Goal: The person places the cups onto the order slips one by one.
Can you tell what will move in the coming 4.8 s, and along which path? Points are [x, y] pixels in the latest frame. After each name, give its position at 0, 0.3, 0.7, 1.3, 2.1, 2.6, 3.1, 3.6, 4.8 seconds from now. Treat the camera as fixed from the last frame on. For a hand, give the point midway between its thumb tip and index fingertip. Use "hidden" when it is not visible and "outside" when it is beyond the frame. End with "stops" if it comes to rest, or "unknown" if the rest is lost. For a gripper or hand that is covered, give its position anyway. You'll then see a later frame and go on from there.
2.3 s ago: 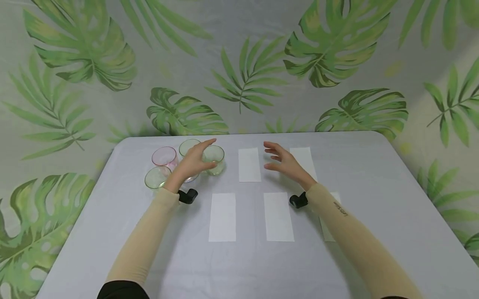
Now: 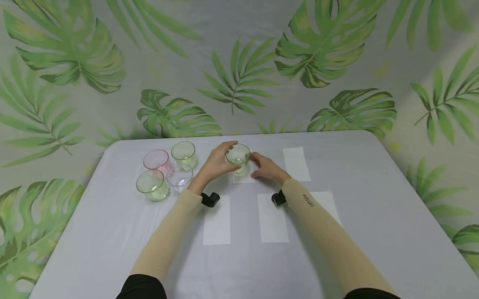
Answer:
left hand: [243, 153] [246, 153] [248, 153] [247, 153] [241, 152] [225, 159] [195, 169] [186, 173] [194, 174]
right hand: [253, 165] [253, 164] [253, 164] [253, 164] [260, 157] [278, 154] [299, 154] [305, 157] [304, 163]

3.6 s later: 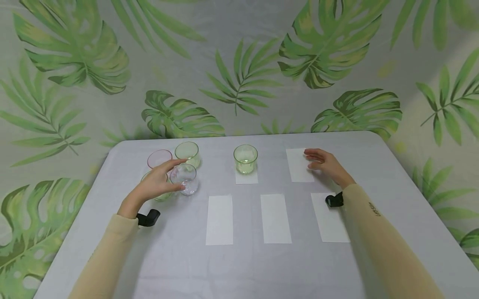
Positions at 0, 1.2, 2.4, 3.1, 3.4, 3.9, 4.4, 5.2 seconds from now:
clear glass cup: [184, 179] [192, 180] [251, 175] [279, 165] [288, 161] [298, 155] [303, 155] [304, 157]
left hand: [190, 173] [197, 175] [255, 171] [284, 159] [292, 155] [302, 149] [307, 150] [309, 150]

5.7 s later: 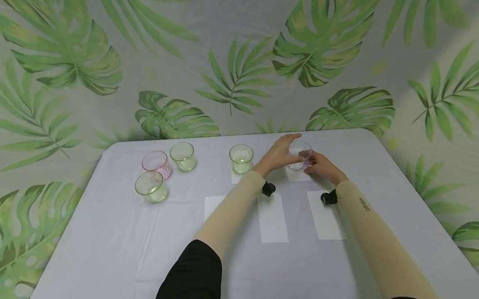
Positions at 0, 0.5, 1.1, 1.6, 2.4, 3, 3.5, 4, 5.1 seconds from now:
green glass cup: [151, 187] [151, 187] [151, 187] [151, 187] [151, 187] [151, 186] [152, 188] [169, 187] [226, 190]
left hand: [305, 147] [295, 148] [262, 153] [211, 159] [153, 178] [153, 184] [155, 184] [171, 184] [227, 188]
right hand: [304, 162] [304, 161] [309, 160] [317, 163] [332, 181] [338, 194] [334, 202] [331, 206] [333, 208]

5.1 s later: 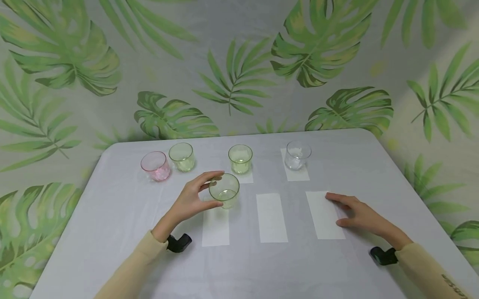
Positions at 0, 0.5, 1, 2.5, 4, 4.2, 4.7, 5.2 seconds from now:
green glass cup: [225, 190] [257, 192] [290, 196] [331, 207] stops
left hand: [226, 188] [259, 188] [291, 193] [334, 203] [289, 185] [273, 180] [226, 171] [184, 166]
right hand: [332, 208] [332, 209] [331, 209] [333, 209] [338, 202] [341, 199] [332, 193] [311, 190]

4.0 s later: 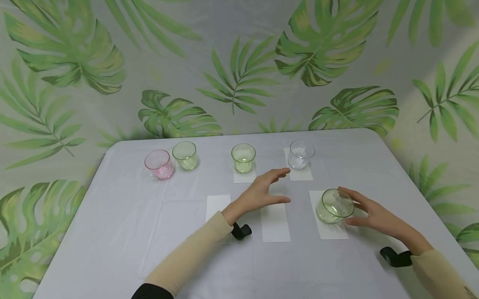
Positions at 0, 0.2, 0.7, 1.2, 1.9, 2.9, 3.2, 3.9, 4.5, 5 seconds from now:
pink glass cup: [159, 164] [159, 164] [159, 164] [159, 164] [159, 164] [159, 165] [158, 165] [156, 170] [169, 174] [187, 177]
left hand: [292, 185] [276, 179] [229, 170] [188, 165] [161, 161] [160, 161] [159, 162] [156, 167] [171, 172] [188, 175]
right hand: [342, 202] [345, 200] [336, 193] [315, 190] [290, 197] [283, 209] [283, 211] stops

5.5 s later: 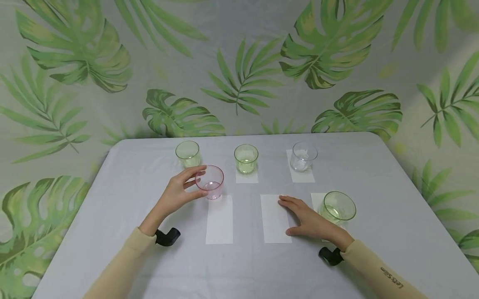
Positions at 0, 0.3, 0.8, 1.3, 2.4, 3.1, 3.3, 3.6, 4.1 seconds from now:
pink glass cup: [210, 182] [225, 187] [251, 196] [269, 204] [277, 209] stops
left hand: [210, 179] [226, 184] [251, 193] [269, 202] [278, 206] [271, 202] [257, 193] [228, 178] [191, 161]

